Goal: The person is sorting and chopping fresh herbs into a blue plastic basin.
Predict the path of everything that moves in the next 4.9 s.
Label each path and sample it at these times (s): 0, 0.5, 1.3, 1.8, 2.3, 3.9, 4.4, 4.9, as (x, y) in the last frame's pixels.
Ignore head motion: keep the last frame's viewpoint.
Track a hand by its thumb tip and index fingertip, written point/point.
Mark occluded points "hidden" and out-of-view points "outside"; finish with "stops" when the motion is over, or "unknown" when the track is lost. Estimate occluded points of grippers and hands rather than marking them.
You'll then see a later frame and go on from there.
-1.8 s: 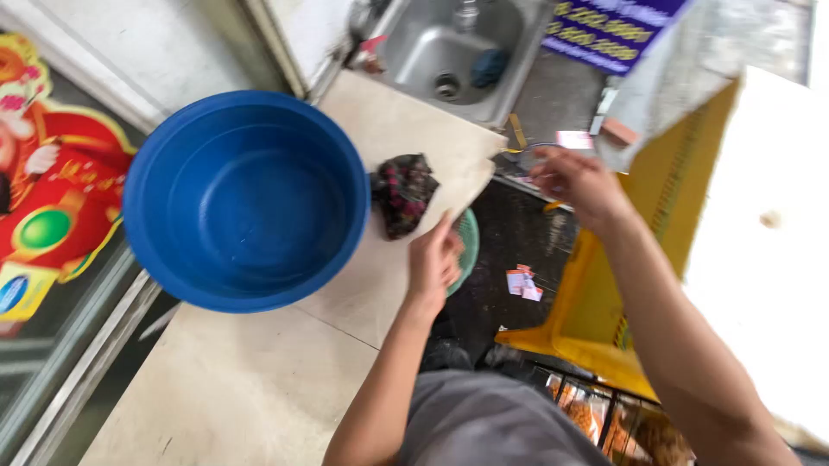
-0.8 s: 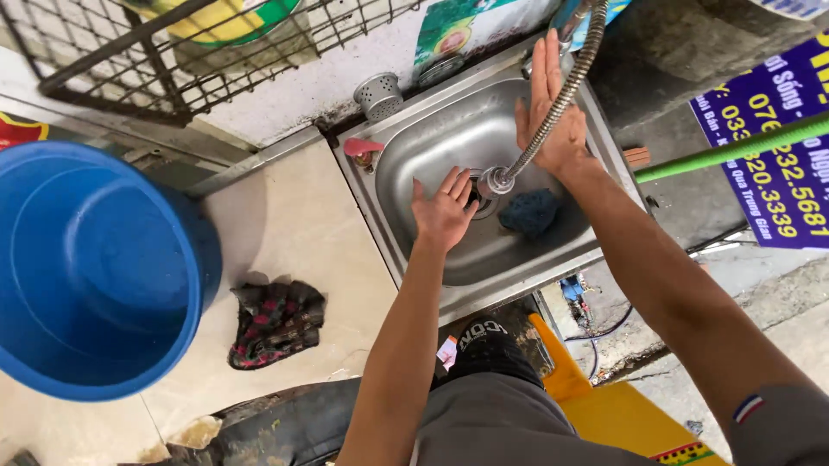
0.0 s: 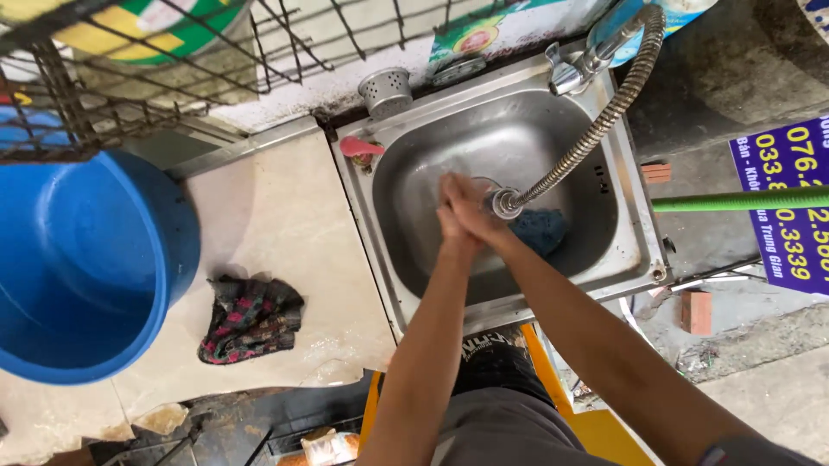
blue plastic basin: (78, 259) (78, 259) (78, 259) (78, 259) (78, 259) (78, 259) (78, 259) outside
left hand: (441, 186)/(467, 175) (468, 192)/(483, 172) (474, 166)/(478, 176) (464, 175)/(475, 168) (492, 184)/(488, 175) (438, 211)/(431, 194) outside outside
right hand: (455, 206)/(453, 191) (461, 203)/(463, 177) (469, 187)/(465, 177) (470, 157)/(471, 160) (462, 196)/(477, 171) unknown

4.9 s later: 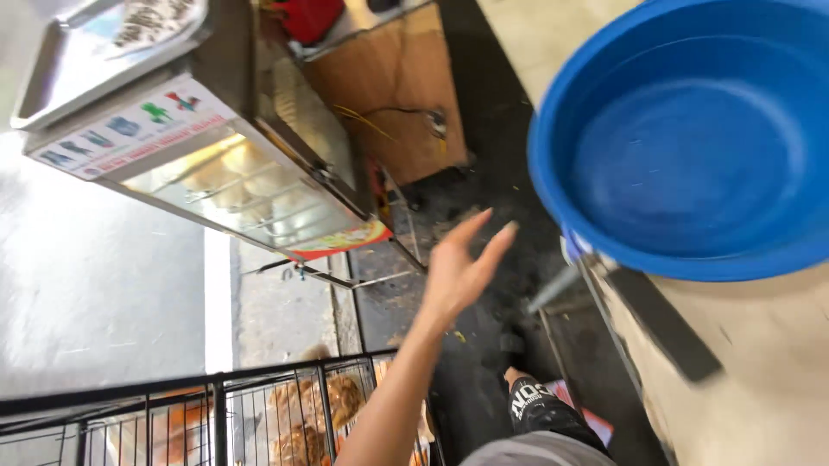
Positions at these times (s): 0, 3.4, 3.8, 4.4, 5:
blue plastic basin: (686, 142) hidden outside outside outside
left hand: (501, 231)/(487, 211) (359, 186)/(356, 197) (413, 53)/(406, 48) outside outside

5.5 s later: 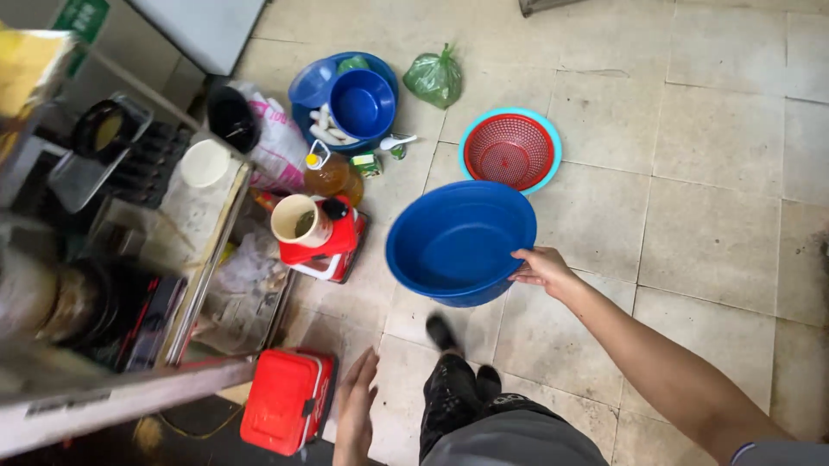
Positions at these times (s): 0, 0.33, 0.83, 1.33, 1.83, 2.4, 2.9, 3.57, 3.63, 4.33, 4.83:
blue plastic basin: (461, 242) (504, 178) (509, 151) (501, 137) outside outside outside hidden hidden hidden hidden
red plastic colander: (509, 151) (509, 151) (509, 151) (503, 140) outside outside outside hidden hidden hidden hidden
turquoise plastic basin: (510, 151) (510, 151) (510, 151) (504, 143) outside outside outside outside hidden hidden hidden
left hand: (375, 362)/(375, 348) (406, 251)/(404, 251) unknown
right hand: (515, 254)/(513, 257) (525, 183)/(527, 189) (530, 187)/(542, 194) (535, 143)/(535, 145) outside outside outside outside unknown

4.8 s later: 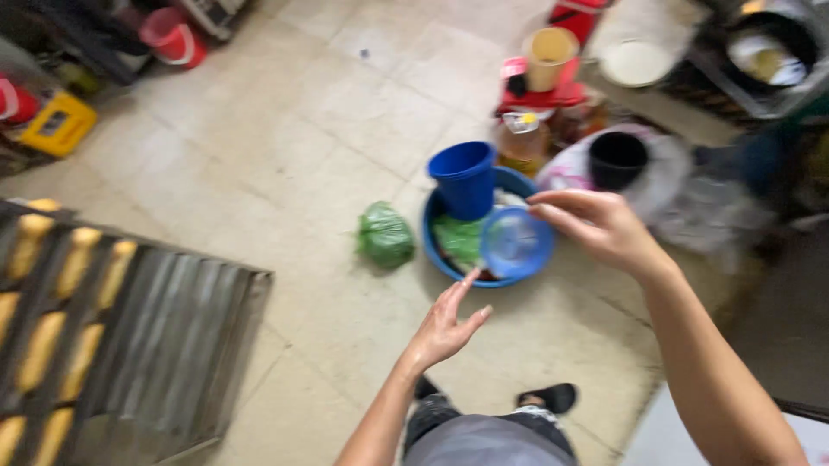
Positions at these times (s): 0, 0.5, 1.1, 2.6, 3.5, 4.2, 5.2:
left hand: (489, 313)/(480, 272) (229, 207)/(211, 177) (211, 104)/(203, 96) outside (378, 151)/(392, 162) (628, 271)/(654, 275) (825, 258)/(823, 243)
right hand: (555, 212)/(540, 202) (203, 159)/(186, 149) outside (334, 44)/(319, 56) (312, 261)/(313, 271) outside unknown

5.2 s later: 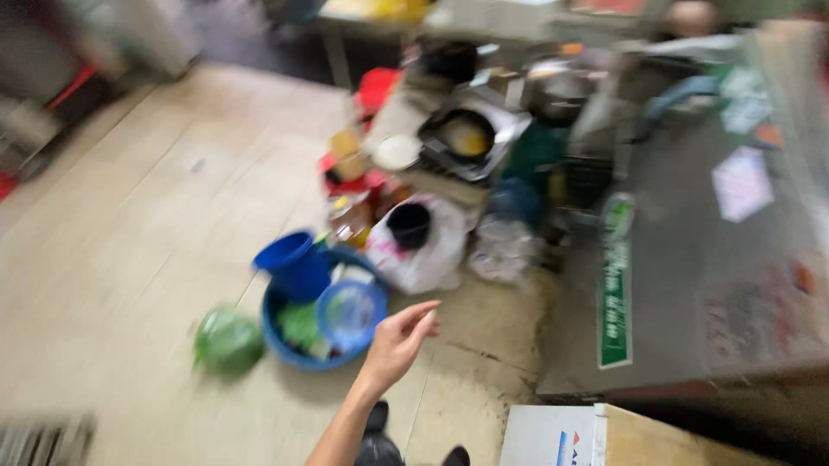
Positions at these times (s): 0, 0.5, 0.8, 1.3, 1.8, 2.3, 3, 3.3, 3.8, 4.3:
blue plastic basin: hidden hidden hidden (57, 239) outside (12, 166) (204, 208) (236, 208) (255, 186) (255, 186)
green plastic bag of herbs: (228, 340) (228, 340) (228, 340) (228, 340) (228, 340) (228, 340) (222, 336) (232, 341) (176, 242) (77, 83)
left hand: (431, 318)/(438, 304) (387, 358)/(396, 340) (234, 382)/(251, 359) outside/(35, 311) outside/(0, 280) (28, 216)/(42, 230) (188, 227)/(187, 232) (220, 221)/(222, 224) (156, 232)/(173, 227) (65, 59)/(75, 57)

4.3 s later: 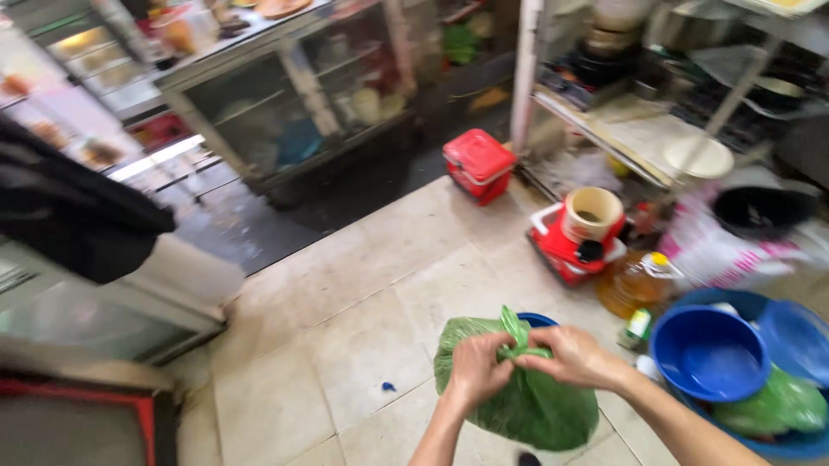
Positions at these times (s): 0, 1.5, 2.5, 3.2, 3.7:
green plastic bag of herbs: (518, 386) (275, 100) (319, 68) (396, 142) (525, 302)
wooden-handled knife: hidden outside outside (421, 78) (631, 258)
left hand: (514, 363)/(512, 347) (262, 95)/(254, 97) (309, 63)/(303, 59) (397, 113)/(406, 110) (523, 284)/(531, 284)
right hand: (519, 365)/(527, 358) outside (306, 6)/(310, 13) (402, 126)/(414, 122) (550, 303)/(558, 308)

